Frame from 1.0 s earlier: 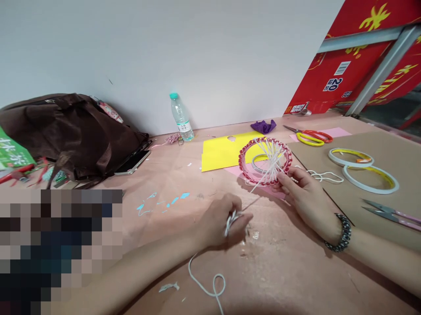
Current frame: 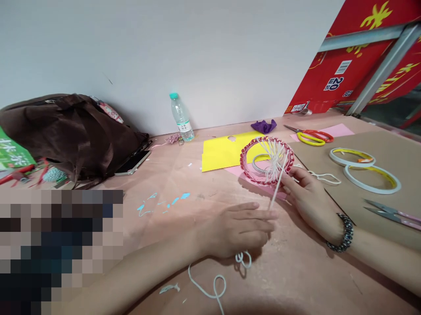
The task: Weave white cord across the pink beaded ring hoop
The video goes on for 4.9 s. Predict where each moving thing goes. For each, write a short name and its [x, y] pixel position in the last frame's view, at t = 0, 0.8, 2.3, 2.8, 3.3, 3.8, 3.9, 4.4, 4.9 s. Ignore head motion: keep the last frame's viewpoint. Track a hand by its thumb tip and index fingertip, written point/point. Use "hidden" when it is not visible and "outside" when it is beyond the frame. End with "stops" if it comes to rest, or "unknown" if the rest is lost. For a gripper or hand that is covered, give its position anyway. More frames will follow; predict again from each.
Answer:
white cord: [243, 257] [232, 212] [241, 230] [242, 217] [236, 216] [242, 252] [234, 218] [232, 240] [241, 278]
left hand: [259, 246]/[259, 245] [248, 210]/[247, 198] [255, 216]/[254, 215] [249, 212]/[251, 213] [249, 211]/[246, 195] [265, 239]/[255, 238] [254, 216]/[249, 205] [258, 233]/[251, 227] [269, 270]/[257, 259]

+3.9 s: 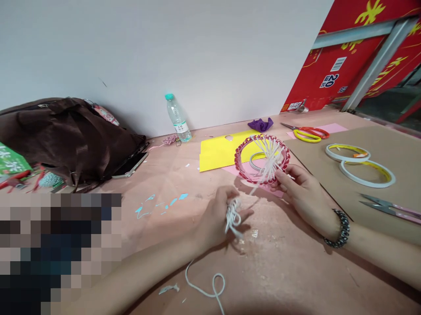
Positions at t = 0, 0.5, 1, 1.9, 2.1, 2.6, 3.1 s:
white cord: [232, 217] [230, 239] [239, 276] [231, 207] [241, 222] [240, 207] [233, 224]
left hand: [252, 214]/[247, 204] [256, 231]/[249, 226] [267, 267]/[255, 257] [243, 205]/[243, 195] [249, 213]/[254, 210] [242, 212]/[247, 195] [250, 213]/[247, 207]

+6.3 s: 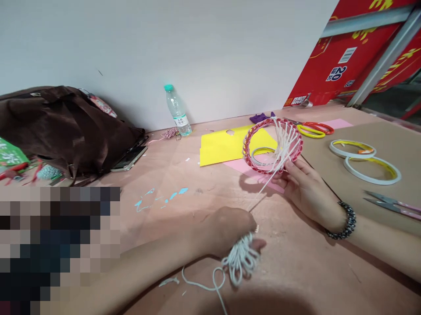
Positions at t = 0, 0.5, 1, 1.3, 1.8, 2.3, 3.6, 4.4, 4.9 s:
pink beaded ring hoop: [272, 145] [271, 148] [271, 148] [269, 149] [264, 152] [270, 148] [269, 148] [268, 150] [261, 155]
white cord: [246, 272] [248, 286] [245, 243] [234, 270] [241, 256] [246, 226] [243, 225] [232, 221] [230, 231]
right hand: [285, 161]/[278, 157] [284, 162]/[278, 161] [284, 162]/[277, 158] [284, 161]/[274, 158] [280, 169]/[277, 163] [286, 163]/[280, 161] [283, 163]/[278, 164] [283, 163]/[277, 161] [276, 165]/[268, 163]

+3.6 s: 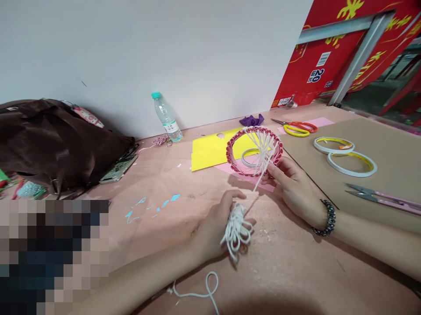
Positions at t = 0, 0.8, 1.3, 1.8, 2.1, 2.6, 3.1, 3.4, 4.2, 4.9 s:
pink beaded ring hoop: [255, 151] [254, 153] [248, 159] [248, 159] [251, 154] [262, 139] [246, 165] [251, 172] [245, 168] [237, 174]
white cord: [236, 228] [225, 225] [223, 235] [218, 234] [208, 202] [217, 251] stops
left hand: [253, 223]/[253, 212] [251, 212]/[251, 214] [248, 221]/[242, 223] [247, 230]/[241, 229] [230, 199]/[224, 196] [196, 205]/[220, 180] [233, 178]/[234, 174] [238, 183]/[238, 178] [233, 182]/[232, 173] [222, 162]/[222, 153]
right hand: [268, 165]/[264, 165] [268, 165]/[263, 163] [262, 167]/[255, 165] [262, 166]/[257, 166] [265, 164]/[258, 165] [272, 156]/[264, 154] [261, 167]/[253, 162] [255, 169]/[252, 157] [266, 161]/[255, 166] [258, 174]/[249, 170]

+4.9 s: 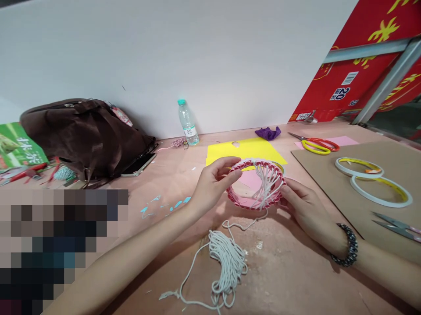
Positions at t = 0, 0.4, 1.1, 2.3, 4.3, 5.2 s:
pink beaded ring hoop: [255, 184] [250, 193] [253, 192] [245, 163] [245, 167] [251, 174]
left hand: [242, 171]/[243, 162] [246, 173]/[248, 168] [242, 179]/[247, 176] [232, 167]/[241, 175] [237, 172]/[238, 176] [240, 181]/[237, 188]
right hand: [277, 186]/[267, 181] [272, 193]/[263, 190] [272, 194]/[264, 190] [258, 218]/[251, 231] unknown

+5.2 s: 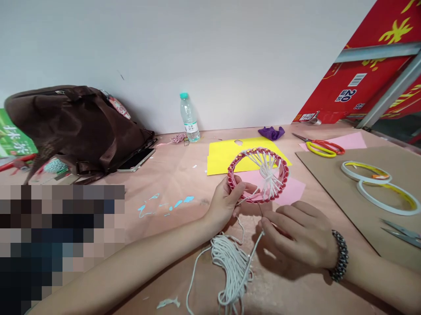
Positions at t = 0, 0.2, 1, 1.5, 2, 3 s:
white cord: [234, 265] [236, 270] [238, 274] stops
left hand: [247, 182]/[242, 189] [250, 185]/[245, 193] [248, 186]/[255, 197] [249, 187]/[255, 196] [247, 184]/[250, 194] [244, 182]/[249, 191]
right hand: [268, 231]/[261, 228] [270, 231]/[261, 224] [272, 229]/[259, 218] [268, 221]/[262, 213] unknown

